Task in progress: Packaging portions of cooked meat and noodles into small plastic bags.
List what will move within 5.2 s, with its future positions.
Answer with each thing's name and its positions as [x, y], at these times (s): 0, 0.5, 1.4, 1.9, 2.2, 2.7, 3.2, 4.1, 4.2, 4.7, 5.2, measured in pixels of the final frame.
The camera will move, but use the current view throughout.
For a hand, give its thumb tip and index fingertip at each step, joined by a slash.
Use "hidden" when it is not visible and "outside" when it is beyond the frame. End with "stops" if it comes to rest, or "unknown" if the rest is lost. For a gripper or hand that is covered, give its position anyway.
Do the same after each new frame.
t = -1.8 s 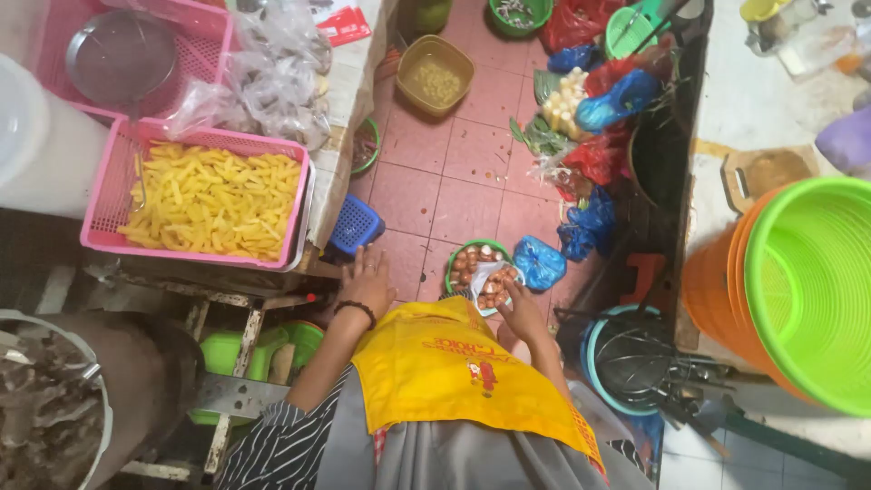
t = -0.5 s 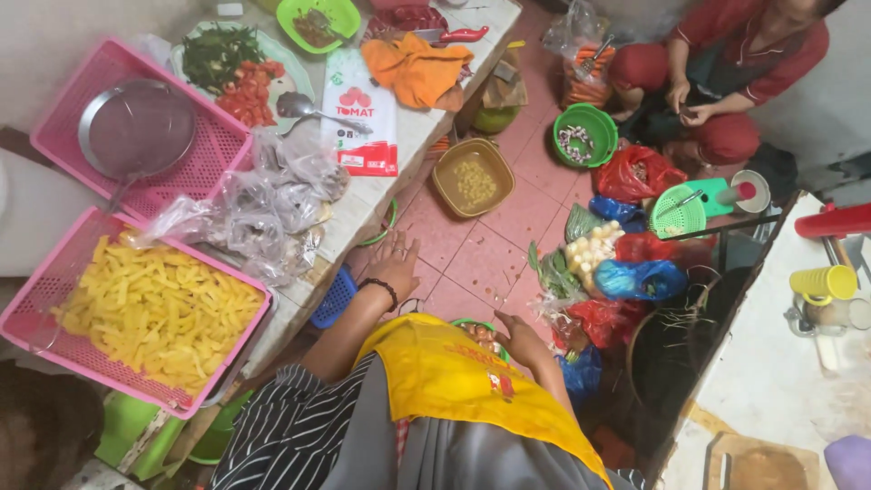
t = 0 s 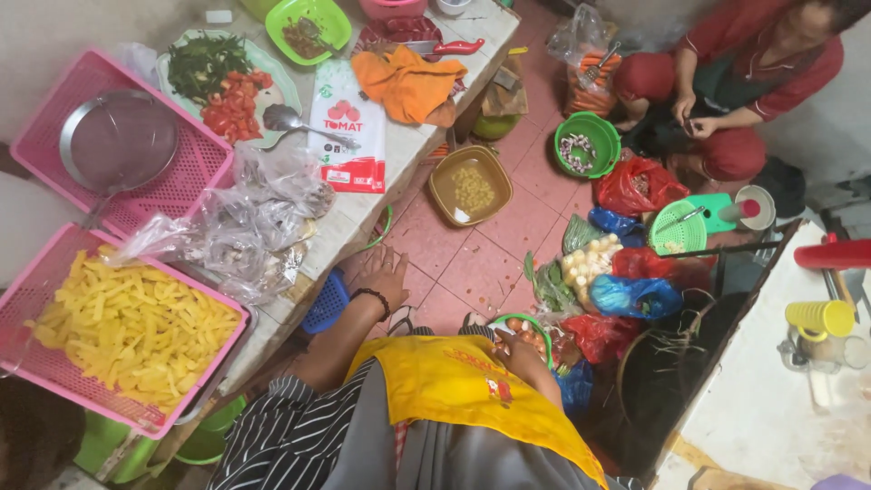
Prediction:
small clear plastic bag: hidden hidden hidden hidden hidden [334, 52] [290, 182] [304, 215] [322, 219] [317, 193] [301, 164]
white and red TOMAT bag packet: [348, 125] [348, 125] [348, 125] [348, 125] [394, 118] [362, 122] [362, 111] stops
left hand: [407, 295]/[404, 253] [467, 294]/[454, 260] [355, 280]/[354, 285] [361, 276]/[356, 282] [363, 249]/[355, 260] [335, 207]/[299, 189] [309, 208]/[286, 169] [322, 206]/[259, 220] [338, 213]/[281, 197] [300, 243]/[304, 247] [328, 197]/[317, 193]
right hand: [493, 351]/[497, 330] [557, 314]/[553, 294] [425, 227]/[405, 215] [386, 78]/[380, 65] [372, 69]/[372, 55] [353, 53]/[355, 49] [290, 136]/[259, 146] [354, 219]/[350, 218] [358, 206]/[351, 209] [304, 68]/[287, 44] [324, 127]/[319, 132]

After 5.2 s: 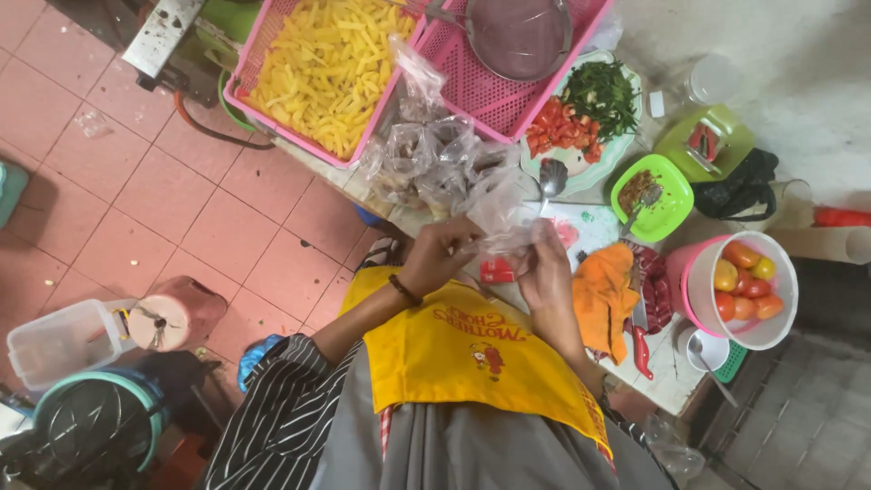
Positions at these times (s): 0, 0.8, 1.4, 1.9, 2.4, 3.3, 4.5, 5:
small clear plastic bag: [501, 215] [472, 229] [462, 240] [368, 232] [210, 215] [156, 152] [246, 124] [313, 133]
scalloped metal serving spoon: [548, 188] [548, 188] [548, 188] [562, 198] [391, 117] [360, 133] [362, 138] [347, 157]
left hand: [474, 252]/[476, 242] [465, 250]/[456, 206] [417, 221]/[423, 216] [341, 228]/[348, 212] [172, 223]/[186, 210] [129, 164]/[125, 138] [220, 141]/[221, 104] [326, 165]/[316, 117]
right hand: [539, 229]/[533, 224] [485, 254]/[489, 223] [514, 220]/[520, 217] [551, 227]/[563, 216] [418, 143]/[414, 126] [371, 144]/[370, 140] [389, 165]/[386, 158] [378, 188]/[368, 167]

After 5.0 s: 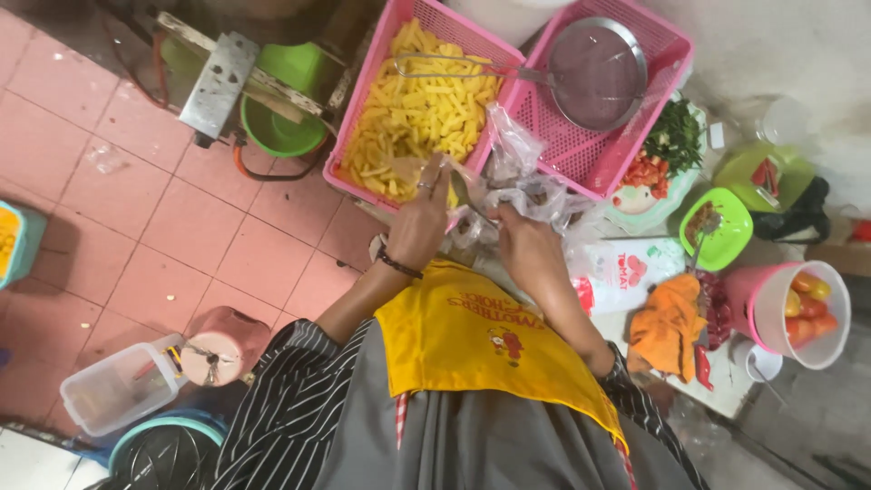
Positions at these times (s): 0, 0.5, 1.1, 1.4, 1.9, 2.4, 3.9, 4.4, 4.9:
small clear plastic bag: [435, 180] [470, 178] [515, 188] [547, 205] [604, 219] [631, 217] [640, 214] [636, 213] [677, 219]
scalloped metal serving spoon: [470, 203] [595, 209] [744, 245] [708, 231] [684, 226] [690, 221] [699, 226] [702, 222] [838, 250]
left hand: [446, 209]/[441, 166] [451, 203]/[456, 157] [482, 196]/[504, 162] [520, 217]/[536, 177] [573, 219]/[599, 185] [602, 218]/[627, 189] [615, 214]/[637, 188] [614, 212]/[634, 186] [654, 216]/[680, 181]
right hand: [503, 233]/[493, 213] [612, 255]/[605, 235] [726, 273]/[731, 264] [689, 250]/[688, 245] [662, 251]/[660, 246] [677, 232]/[675, 229] [665, 242]/[664, 238] [661, 243]/[657, 240] [747, 281]/[749, 273]

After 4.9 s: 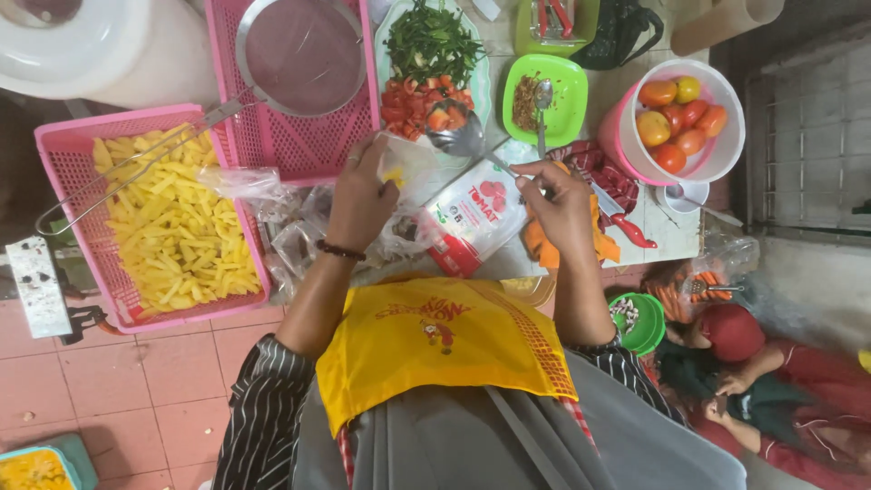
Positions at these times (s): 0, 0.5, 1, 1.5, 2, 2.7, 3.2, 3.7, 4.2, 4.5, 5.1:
small clear plastic bag: [411, 170] [415, 169] [453, 196] [452, 203] [438, 202] [443, 195] [439, 191] [433, 183] [225, 279] [48, 412] outside
scalloped metal serving spoon: [482, 151] [470, 144] [453, 154] [453, 154] [453, 154] [453, 154] [453, 154] [453, 154] [453, 154] hidden hidden
small metal spoon: [542, 114] [542, 114] [535, 109] [561, 111] [549, 131] [545, 132] [521, 148] [529, 138] [540, 104] [540, 104] hidden
left hand: [387, 184]/[380, 136] [395, 185]/[392, 142] [425, 207]/[436, 173] [434, 221]/[437, 185] [419, 211]/[425, 185] [420, 215]/[430, 181] [420, 208]/[422, 176] [417, 205]/[412, 167] [221, 313]/[210, 281] [37, 452]/[2, 424] outside
right hand: [520, 179]/[518, 169] [496, 177]/[491, 164] [539, 145]/[555, 143] [576, 123]/[575, 116] [580, 142]/[578, 139] [576, 140]/[574, 136] [568, 144]/[563, 144] [556, 150]/[551, 148] [547, 145]/[571, 128] [333, 137]/[334, 115] outside

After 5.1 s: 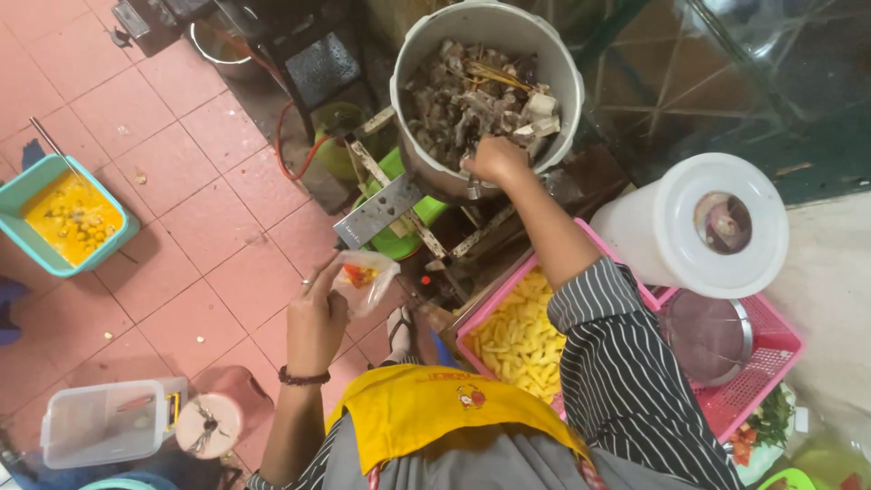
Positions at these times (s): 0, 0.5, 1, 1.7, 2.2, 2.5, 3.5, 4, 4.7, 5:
small clear plastic bag: [363, 279] [309, 264] [303, 262] [335, 245] [389, 201] [386, 199] [365, 198] [356, 206] [376, 168] [387, 167]
metal tongs: [474, 174] [477, 126] [487, 128] [503, 128] [440, 192] [436, 192] [466, 129] [457, 123] [401, 156] [388, 163]
left hand: [334, 295]/[341, 262] [282, 283]/[287, 251] [276, 282]/[278, 251] [304, 260]/[307, 229] [369, 215]/[370, 177] [368, 215]/[365, 175] [353, 212]/[344, 176] [346, 220]/[336, 184] [370, 175]/[365, 137] [372, 176]/[367, 136]
right hand: [461, 157]/[485, 150] [500, 148]/[501, 135] [489, 145]/[492, 140] [536, 145]/[534, 132] [484, 196]/[471, 185] [475, 209]/[465, 182] [490, 143]/[490, 129] [485, 140]/[482, 131] [454, 160]/[445, 149] [442, 180]/[434, 158]

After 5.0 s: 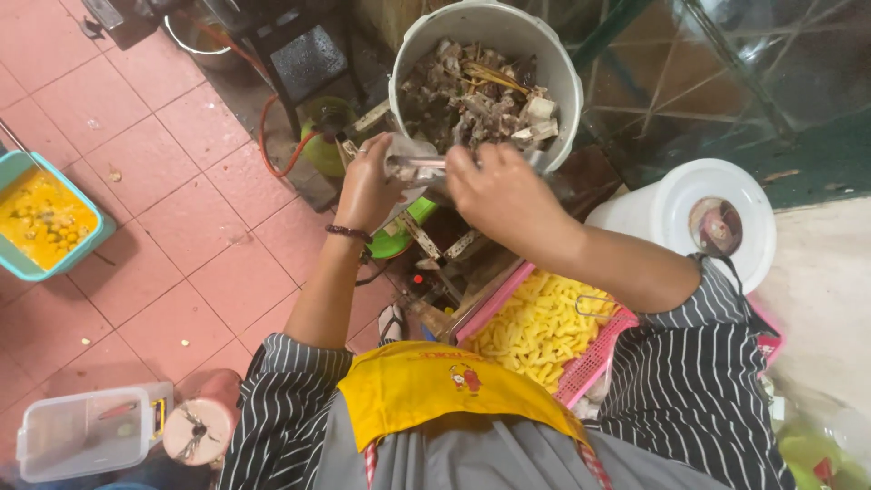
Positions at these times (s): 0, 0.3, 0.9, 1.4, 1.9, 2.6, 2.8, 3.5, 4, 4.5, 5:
small clear plastic bag: [411, 166] [408, 182] [628, 404] outside [634, 380] hidden hidden hidden hidden hidden hidden
metal tongs: [425, 166] [516, 144] hidden hidden hidden hidden hidden hidden hidden hidden hidden
left hand: [395, 175]/[392, 135] [391, 193]/[397, 149] [600, 382]/[652, 382] [749, 463]/[788, 478] [621, 363]/[641, 354] outside outside outside outside outside [403, 489]/[390, 446]
right hand: [478, 185]/[470, 162] [552, 151]/[550, 147] [688, 395]/[693, 397] outside [757, 483]/[760, 483] [418, 467]/[392, 425] outside outside outside outside/[332, 486] outside

